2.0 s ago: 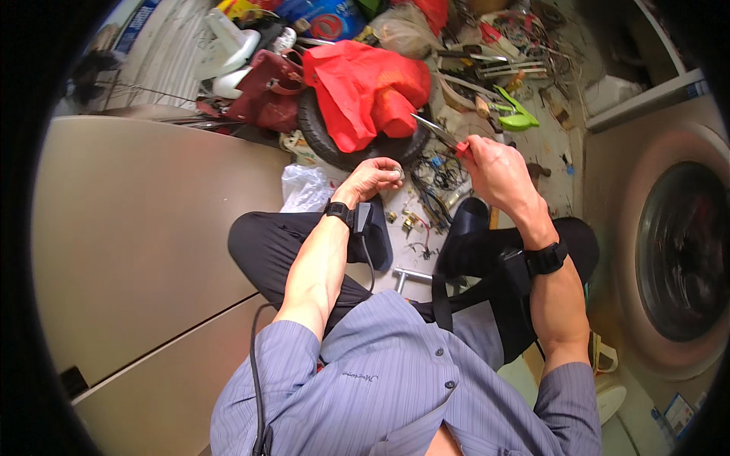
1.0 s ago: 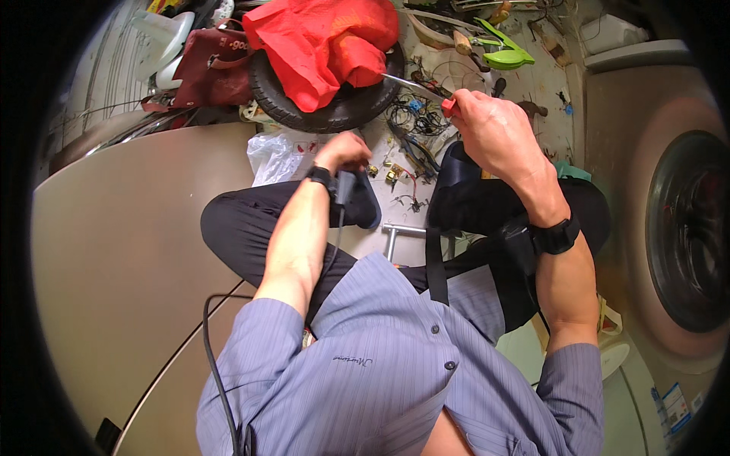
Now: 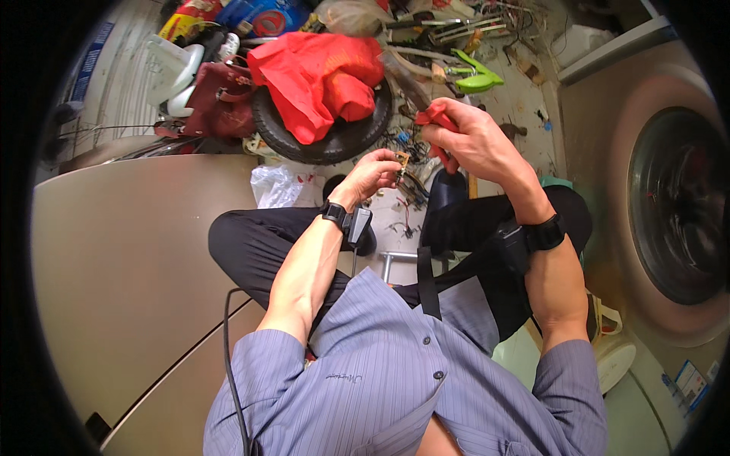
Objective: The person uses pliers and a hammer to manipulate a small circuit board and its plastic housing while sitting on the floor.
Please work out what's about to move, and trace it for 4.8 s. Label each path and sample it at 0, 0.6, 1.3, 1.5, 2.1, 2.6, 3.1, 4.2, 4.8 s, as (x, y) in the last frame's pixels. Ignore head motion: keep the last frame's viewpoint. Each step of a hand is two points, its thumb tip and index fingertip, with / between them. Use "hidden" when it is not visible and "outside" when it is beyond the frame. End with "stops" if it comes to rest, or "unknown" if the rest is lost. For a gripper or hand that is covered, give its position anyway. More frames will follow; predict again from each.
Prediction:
red-handled long-nose pliers: (428, 112) (415, 129) (405, 149) (405, 150) (410, 151) (448, 118) (404, 158) (391, 158) (391, 166)
small circuit board with yellow transformer: (401, 165) (357, 105) (342, 94) (336, 95) (346, 94) (325, 91) (340, 97) (361, 103) (364, 106)
left hand: (398, 166)/(396, 159) (344, 87)/(365, 90) (337, 93)/(348, 76) (333, 97)/(342, 78) (344, 98)/(352, 80) (321, 91)/(334, 78) (327, 88)/(345, 81) (342, 98)/(365, 85) (340, 90)/(375, 88)
right hand: (427, 129)/(428, 127) (418, 138)/(414, 137) (407, 165)/(409, 168) (408, 169)/(409, 171) (411, 168)/(414, 173) (439, 137)/(441, 144) (405, 171)/(408, 178) (395, 165)/(388, 179) (384, 182)/(382, 196)

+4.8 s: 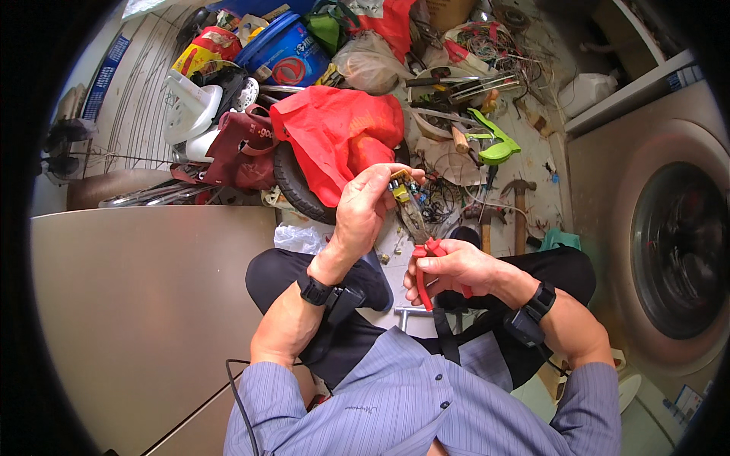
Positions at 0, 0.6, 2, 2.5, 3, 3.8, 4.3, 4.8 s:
red-handled long-nose pliers: (423, 242) (417, 249) (429, 235) (433, 221) (419, 231) (428, 222) (433, 213) (435, 212)
small circuit board with yellow transformer: (403, 187) (396, 194) (392, 183) (381, 187) (375, 185) (382, 172) (382, 169) (380, 176)
left hand: (378, 168)/(410, 165) (389, 157)/(412, 179) (391, 172)/(402, 171) (365, 155)/(383, 163) (360, 154)/(377, 163) (355, 148)/(376, 159) (360, 156)/(377, 152) (381, 192)/(381, 135)
right hand: (418, 258)/(413, 269) (407, 269)/(422, 283) (429, 246)/(435, 242) (436, 228)/(441, 223) (414, 250)/(417, 249) (418, 242)/(430, 255) (429, 227)/(437, 228) (437, 224)/(443, 219)

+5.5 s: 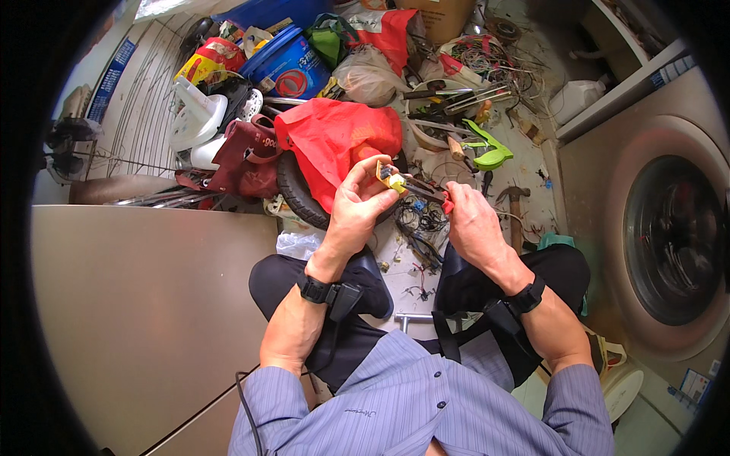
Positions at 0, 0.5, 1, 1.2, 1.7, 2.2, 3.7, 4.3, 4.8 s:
red-handled long-nose pliers: (444, 201) (440, 209) (435, 217) (438, 223) (436, 219) (439, 205) (453, 196) (549, 256) (496, 289)
small circuit board with yellow transformer: (390, 178) (398, 180) (397, 186) (397, 194) (400, 184) (392, 174) (423, 195) (458, 192) (457, 231)
left hand: (395, 192)/(389, 159) (401, 197)/(397, 163) (399, 200)/(397, 169) (398, 206)/(400, 179) (398, 200)/(397, 176) (401, 186)/(396, 176) (419, 209)/(426, 181) (463, 206)/(459, 176) (463, 243)/(458, 223)
right hand: (455, 208)/(450, 188) (449, 216)/(447, 201) (437, 225)/(436, 212) (438, 228)/(439, 218) (437, 222)/(439, 217) (440, 208)/(444, 202) (437, 210)/(443, 200) (535, 257)/(540, 252) (482, 299)/(491, 296)

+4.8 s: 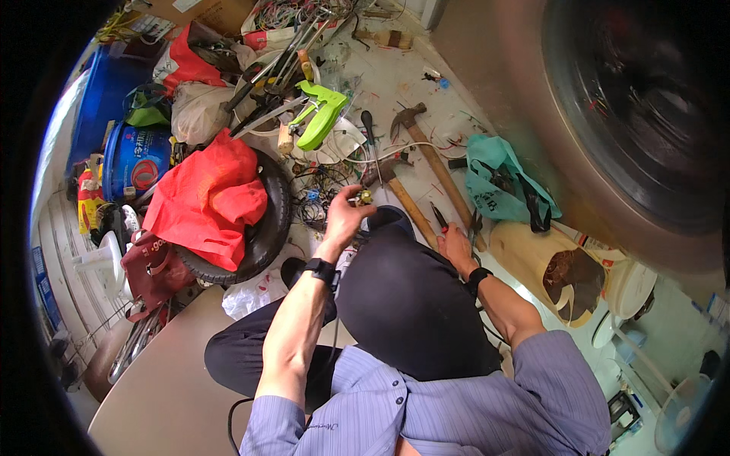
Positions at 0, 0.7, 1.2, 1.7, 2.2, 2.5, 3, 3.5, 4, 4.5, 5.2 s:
red-handled long-nose pliers: (444, 227) (427, 215) stops
small circuit board with yellow transformer: (362, 198) (361, 183) (360, 187) (364, 184) (362, 185) (364, 188) (365, 188) (364, 189) (365, 187) (365, 186) (368, 182)
claw hammer with long brown wooden handle: (440, 171) (440, 171) (440, 168) (439, 168) (449, 157) (444, 174) (464, 232) (443, 209) (416, 215) (418, 212) (429, 213)
white cable: (407, 146) (407, 146) (407, 146) (407, 146) (406, 134) (411, 138) (410, 159) (422, 137) (394, 119) stops
left hand: (373, 209)/(360, 188) (371, 192)/(357, 173) (366, 196)/(355, 176) (372, 194)/(358, 172) (370, 194)/(357, 173) (373, 196)/(358, 177) (374, 196)/(358, 176) (378, 198)/(360, 179) (379, 195)/(358, 178) (377, 194)/(359, 177) (374, 188)/(366, 175)
right hand: (439, 239)/(448, 230) (445, 212)/(449, 199) (444, 183)/(452, 169) (444, 185)/(451, 172) (442, 166)/(452, 161) (436, 185)/(444, 189) (466, 241)/(464, 250) (436, 234)/(439, 233) (409, 225)/(419, 216) (414, 224)/(422, 214) (424, 224)/(432, 218)

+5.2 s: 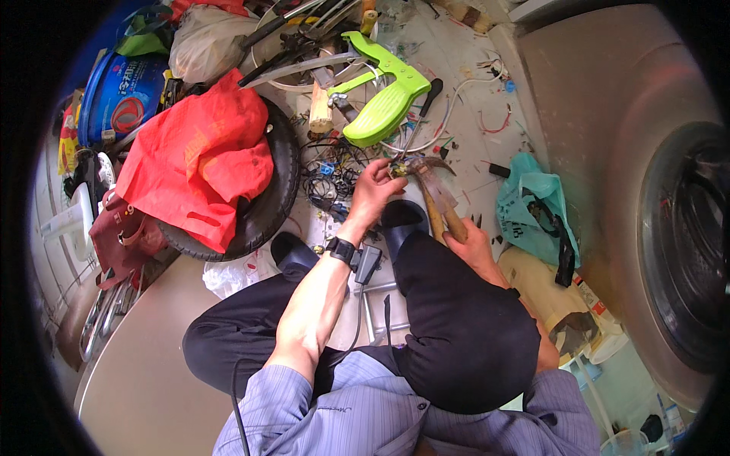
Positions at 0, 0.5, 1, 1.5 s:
small circuit board with yellow transformer: (396, 170) (397, 188) stops
left hand: (403, 181)/(394, 161) (391, 181)/(399, 173) (401, 184)/(394, 177) (403, 195)/(393, 184)

